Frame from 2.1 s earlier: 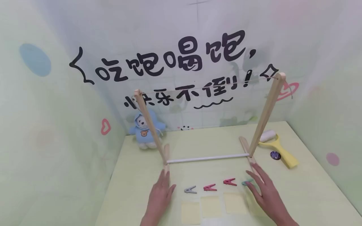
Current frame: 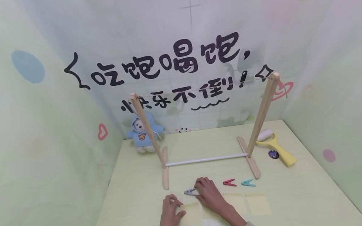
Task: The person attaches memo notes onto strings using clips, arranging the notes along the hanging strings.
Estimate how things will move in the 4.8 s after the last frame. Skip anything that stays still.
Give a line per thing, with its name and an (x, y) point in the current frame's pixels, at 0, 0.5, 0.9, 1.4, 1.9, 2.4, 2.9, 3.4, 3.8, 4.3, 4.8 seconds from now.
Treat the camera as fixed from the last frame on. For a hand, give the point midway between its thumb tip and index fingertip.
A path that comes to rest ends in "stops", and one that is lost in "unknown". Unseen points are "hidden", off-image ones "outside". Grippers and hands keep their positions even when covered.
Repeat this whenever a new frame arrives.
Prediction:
gray clip: (191, 191) (192, 185) (197, 169) (192, 126) (180, 87) (172, 86) (168, 89) (165, 93) stops
yellow memo note: (191, 214) (187, 209) (182, 189) (174, 142) (173, 113) (171, 106) stops
left hand: (186, 211) (182, 205) (178, 185) (165, 142) (165, 107) (162, 102) (159, 101) (159, 100) (159, 103) (161, 105) (163, 107)
right hand: (196, 193) (194, 184) (199, 169) (195, 124) (181, 81) (171, 81) (166, 84) (163, 89) (163, 91) (203, 123) (235, 162)

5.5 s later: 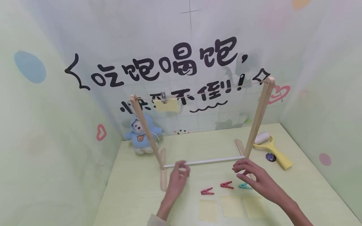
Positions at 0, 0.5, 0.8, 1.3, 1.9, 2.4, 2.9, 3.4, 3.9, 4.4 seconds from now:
pinkish red clip: (207, 191) (207, 191) (207, 191) (207, 191) (208, 191) (209, 188) (212, 182) (212, 175) (211, 144) (204, 101)
yellow memo note: (208, 210) (208, 210) (208, 210) (209, 210) (209, 207) (209, 205) (207, 202) (203, 191) (194, 153) (194, 118)
left hand: (189, 166) (204, 204) (205, 208) (203, 210) (202, 207) (202, 203) (201, 201) (198, 189) (186, 153) (186, 116)
right hand: (237, 175) (225, 186) (215, 188) (212, 193) (213, 193) (213, 190) (213, 182) (213, 174) (214, 143) (207, 97)

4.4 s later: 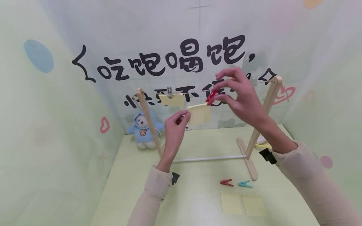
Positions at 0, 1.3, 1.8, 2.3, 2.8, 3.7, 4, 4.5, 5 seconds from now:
pinkish red clip: (211, 99) (198, 91) stops
yellow memo note: (199, 115) (198, 103) (197, 104) (197, 106) (197, 104) stops
left hand: (191, 113) (189, 101) (189, 101) (189, 103) (190, 107) (223, 197) (226, 201) stops
right hand: (215, 94) (198, 87) (198, 87) (220, 111) (237, 164) (239, 180) (239, 178) (232, 185) (234, 184)

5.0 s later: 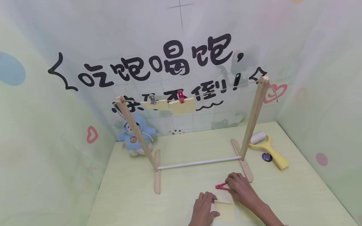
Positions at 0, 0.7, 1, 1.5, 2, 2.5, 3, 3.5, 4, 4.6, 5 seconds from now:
red clip: (222, 186) (220, 188) (221, 188) (224, 185) (228, 184) (230, 163) (224, 124) (220, 96) (212, 86) (209, 90) (208, 91)
yellow memo note: (225, 211) (222, 214) (221, 214) (221, 213) (221, 211) (216, 187) (211, 135) (212, 117) (211, 107) stops
left hand: (220, 208) (218, 210) (217, 209) (216, 207) (215, 206) (210, 182) (204, 134) (203, 115) (202, 105) stops
right hand: (228, 189) (227, 192) (228, 191) (228, 185) (230, 181) (232, 162) (229, 122) (224, 91) (213, 80) (210, 84) (209, 85)

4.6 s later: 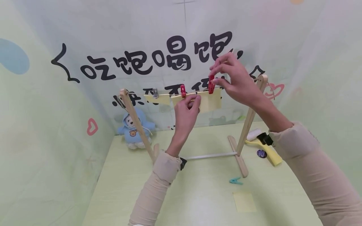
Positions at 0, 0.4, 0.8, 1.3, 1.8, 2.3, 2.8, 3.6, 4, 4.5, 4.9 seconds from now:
yellow memo note: (244, 202) (244, 202) (244, 202) (244, 202) (244, 202) (244, 202) (244, 202) (244, 202) (251, 200) (249, 199) (248, 197)
left hand: (202, 97) (202, 97) (203, 98) (202, 97) (203, 100) (203, 112) (229, 179) (244, 198) (245, 201) (242, 201) (240, 199)
right hand: (213, 78) (211, 80) (210, 83) (227, 89) (259, 131) (267, 167) (265, 176) (253, 177) (245, 181) stops

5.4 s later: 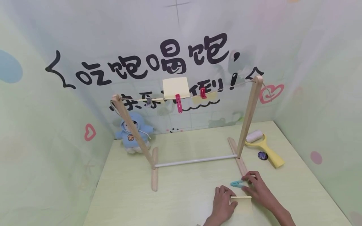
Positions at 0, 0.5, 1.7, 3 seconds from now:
teal clip: (238, 184) (244, 179) (257, 128) (236, 83)
yellow memo note: (242, 205) (242, 199) (234, 133) (234, 99)
left hand: (239, 201) (239, 198) (226, 132) (226, 97)
right hand: (243, 185) (249, 178) (264, 128) (240, 78)

